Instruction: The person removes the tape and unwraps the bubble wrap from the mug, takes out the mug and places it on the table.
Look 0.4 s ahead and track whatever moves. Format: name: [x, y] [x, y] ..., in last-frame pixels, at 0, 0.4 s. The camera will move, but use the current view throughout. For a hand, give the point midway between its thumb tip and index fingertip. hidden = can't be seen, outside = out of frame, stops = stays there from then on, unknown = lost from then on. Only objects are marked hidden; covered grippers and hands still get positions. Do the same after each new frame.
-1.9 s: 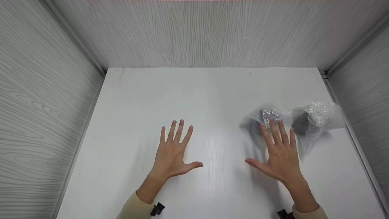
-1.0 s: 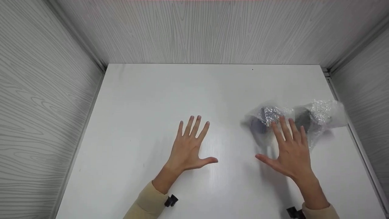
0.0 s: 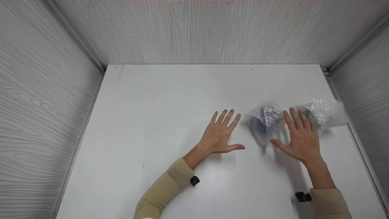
left hand: [240, 128] [249, 123]

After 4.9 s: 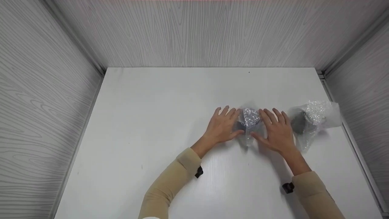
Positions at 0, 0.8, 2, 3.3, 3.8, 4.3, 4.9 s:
dark blue mug: [249, 120] [243, 120] [234, 121] [224, 123] stops
bubble wrap sheet: [250, 121] [244, 122] [234, 122] [225, 124] stops
left hand: [239, 118] [234, 118] [224, 119] [214, 122] [212, 123] [211, 122] [208, 120]
right hand: [253, 119] [248, 119] [238, 118] [228, 120] [227, 120] [228, 120] [225, 124]

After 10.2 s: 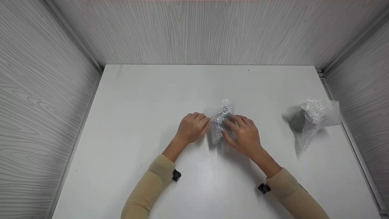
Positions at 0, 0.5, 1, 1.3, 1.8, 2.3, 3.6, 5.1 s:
left hand: [207, 117] [206, 117] [204, 115] [204, 114] [204, 112] [206, 112] [215, 129] [215, 129]

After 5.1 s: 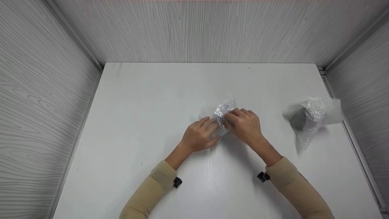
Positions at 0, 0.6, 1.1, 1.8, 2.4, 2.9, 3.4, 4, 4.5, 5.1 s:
bubble wrap sheet: [222, 116] [223, 116] [224, 117] [227, 119] [229, 118] [232, 118] [234, 118] stops
right hand: [222, 115] [225, 114] [232, 112] [240, 111] [248, 109] [254, 107] [260, 106] [265, 107] stops

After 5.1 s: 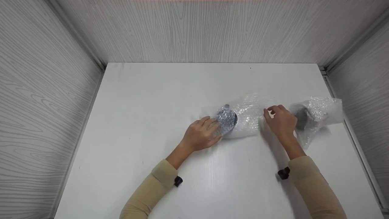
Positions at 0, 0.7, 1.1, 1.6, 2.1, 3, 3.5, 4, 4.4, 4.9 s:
right hand: [264, 107] [245, 111] [236, 115] [231, 117] stops

